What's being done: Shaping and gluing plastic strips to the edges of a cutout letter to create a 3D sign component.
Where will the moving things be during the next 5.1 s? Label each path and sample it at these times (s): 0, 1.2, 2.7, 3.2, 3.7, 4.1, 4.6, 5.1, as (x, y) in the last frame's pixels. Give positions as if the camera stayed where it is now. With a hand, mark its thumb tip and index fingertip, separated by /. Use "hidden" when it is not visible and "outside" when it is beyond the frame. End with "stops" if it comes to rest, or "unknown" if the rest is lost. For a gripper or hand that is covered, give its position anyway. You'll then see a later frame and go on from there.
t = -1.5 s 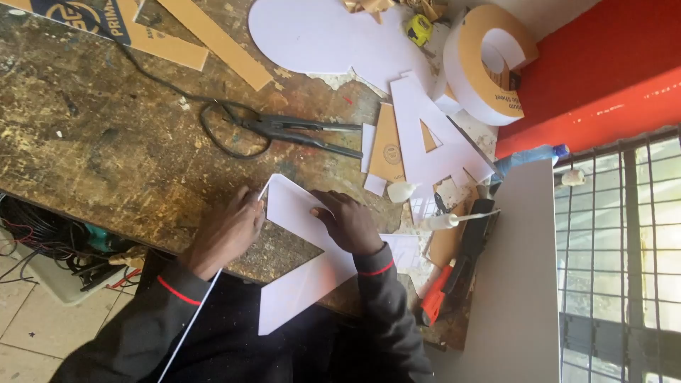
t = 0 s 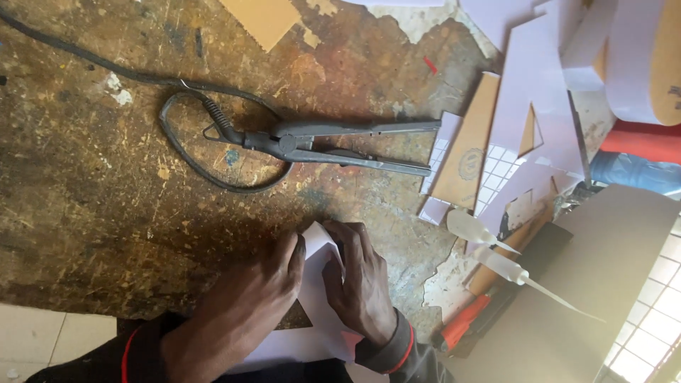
white plastic letter Y with edge strip: (325, 330) (316, 299) (326, 337) (332, 351) (332, 352) (329, 348) (334, 362) (337, 348)
left hand: (276, 274)/(289, 259) (285, 261)/(294, 239) (308, 268)/(313, 240) (293, 281)/(294, 254) (295, 286)/(295, 257) (293, 294)/(293, 262) (288, 302)/(288, 279) (282, 287)/(278, 273)
right hand: (334, 255)/(326, 225) (330, 255)/(324, 224) (330, 248)/(316, 223) (328, 254)/(309, 230) (326, 260)/(318, 217) (326, 255)/(320, 210) (322, 257)/(329, 217) (444, 299)/(466, 276)

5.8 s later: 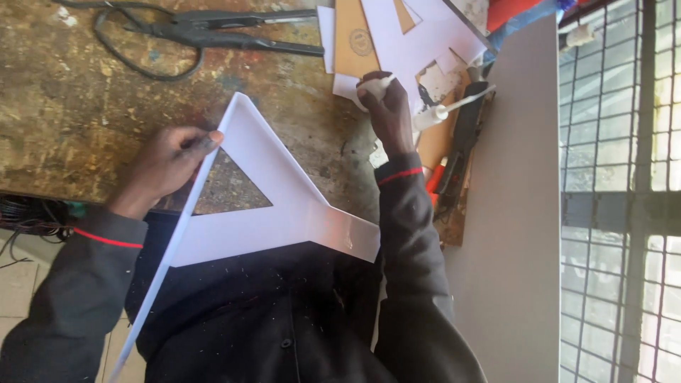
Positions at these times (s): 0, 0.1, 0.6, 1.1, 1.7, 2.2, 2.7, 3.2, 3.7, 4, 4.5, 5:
white plastic letter Y with edge strip: (295, 213) (294, 212) (277, 204) (269, 198) (274, 200) (279, 203) (278, 202) (276, 203) (275, 203) (276, 203) (289, 202) (291, 207)
small white glue bottle with short nozzle: (372, 90) (364, 96) (279, 129) (260, 130) (261, 131) (260, 134) (260, 140) (257, 148) (258, 140) (258, 133) (362, 133) (381, 105)
left hand: (220, 135)/(207, 162) (218, 137)/(219, 145) (215, 132)/(219, 150) (212, 127)/(220, 142) (222, 146)/(222, 141) (219, 148)/(219, 141) (220, 145)/(222, 138) (219, 148)/(219, 140) (219, 135)/(210, 121) (214, 127)/(216, 128) (218, 129)/(209, 125) (217, 132)/(210, 133)
right hand: (360, 91)/(363, 82) (350, 99)/(361, 71) (262, 128)/(277, 114) (250, 129)/(255, 113) (252, 128)/(255, 115) (250, 135)/(255, 120) (247, 140)/(255, 127) (242, 149)/(250, 135) (244, 142)/(253, 126) (247, 133)/(255, 118) (343, 133)/(365, 123) (373, 116)/(393, 89)

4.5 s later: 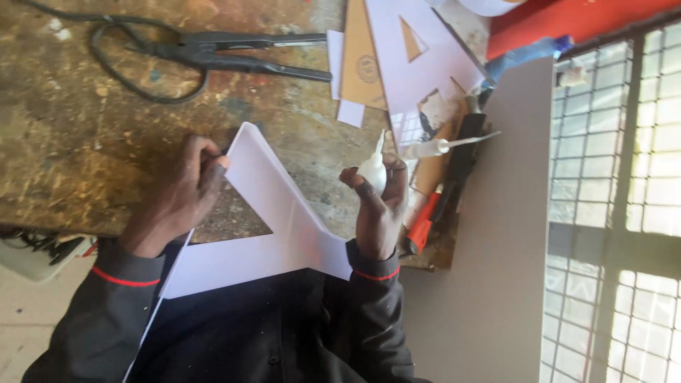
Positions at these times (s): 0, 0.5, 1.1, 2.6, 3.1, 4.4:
white plastic letter Y with edge strip: (295, 236) (296, 239) (286, 239) (266, 224) (244, 182) (261, 199)
small white glue bottle with short nozzle: (372, 172) (386, 135) stops
left hand: (226, 162)/(215, 154) (224, 164)/(214, 162) (228, 152)/(225, 145) (242, 132)/(231, 109) (230, 134)/(226, 120) (240, 114)/(244, 100)
right hand: (355, 175)/(376, 162) (378, 146)/(399, 121) (303, 211)/(295, 181) (294, 183)/(309, 142) (280, 138)/(287, 122) (281, 134)/(285, 124)

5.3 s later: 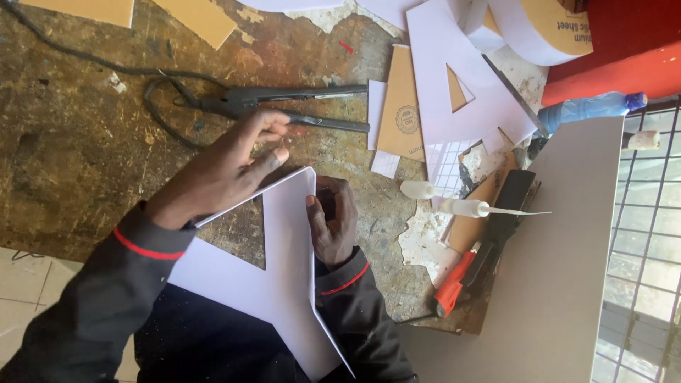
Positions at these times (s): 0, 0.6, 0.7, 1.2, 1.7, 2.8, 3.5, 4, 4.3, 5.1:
white plastic letter Y with edge strip: (288, 277) (286, 283) (287, 284) (286, 286) (286, 281) (286, 284) (285, 285) (288, 279) (286, 284) (268, 274)
black corded hair straightener: (277, 104) (277, 104) (277, 104) (277, 104) (277, 104) (277, 104) (277, 104) (264, 109) (315, 166) (333, 208)
left hand: (281, 158)/(288, 120) (149, 120)/(208, 121) (158, 123)/(218, 119) (272, 170)/(278, 175) (285, 166)/(274, 192) (270, 185)/(277, 169) (243, 199)/(244, 196) (247, 194)/(247, 198) (241, 193)/(243, 200) (240, 195)/(246, 194)
right hand: (311, 198)/(316, 179) (311, 201)/(314, 187) (311, 201)/(314, 186) (312, 205)/(315, 201) (315, 205)/(314, 207) (314, 196)/(314, 196) (283, 158)/(294, 127) (227, 153)/(223, 78) (273, 218)/(276, 147) (283, 239)/(293, 193)

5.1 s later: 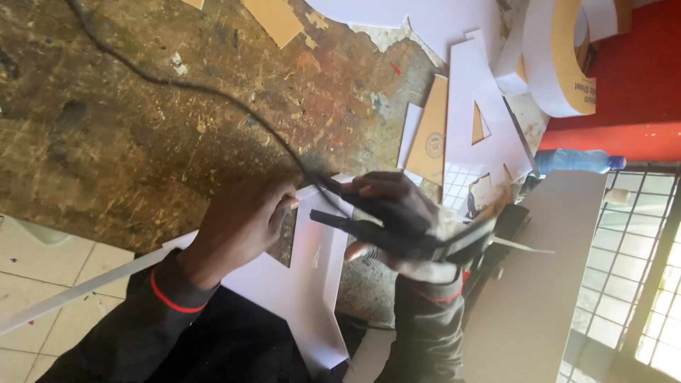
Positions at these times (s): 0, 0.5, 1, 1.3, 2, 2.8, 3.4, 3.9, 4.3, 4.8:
white plastic letter Y with edge strip: (309, 279) (301, 271) (301, 277) (302, 276) (301, 278) (305, 280) (298, 293) (269, 284) (251, 274) (248, 275)
black corded hair straightener: (388, 229) (351, 195) (360, 214) (360, 217) (360, 215) (358, 205) (336, 155) (349, 141) (351, 143) (368, 181)
left hand: (289, 200)/(292, 198) (290, 203)/(293, 190) (284, 203)/(294, 187) (281, 202)/(294, 184) (301, 206)/(301, 187) (307, 205)/(306, 188) (312, 210)/(305, 195) (317, 199)/(312, 186) (320, 197)/(319, 175) (306, 211)/(317, 166)
right hand: (341, 252)/(357, 211) (316, 214)/(342, 176) (317, 226)/(340, 187) (319, 239)/(339, 194) (321, 238)/(331, 202) (334, 225)/(375, 174) (332, 257)/(336, 239) (321, 253)/(325, 241) (336, 263)/(374, 236) (327, 203)/(361, 185)

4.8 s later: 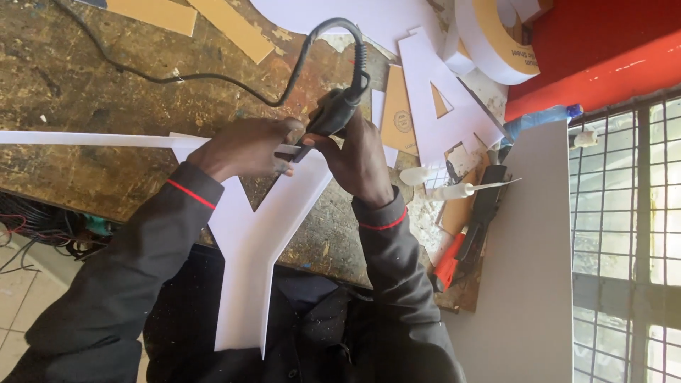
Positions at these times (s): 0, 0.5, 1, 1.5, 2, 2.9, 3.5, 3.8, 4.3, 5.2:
left hand: (293, 172)/(298, 136) (282, 129)/(274, 130) (273, 143)/(271, 93) (237, 128)/(208, 76) (275, 144)/(274, 140) (277, 145)/(269, 144) (277, 148)/(273, 144) (276, 150)/(273, 146) (277, 149)/(273, 145) (288, 152)/(281, 135)

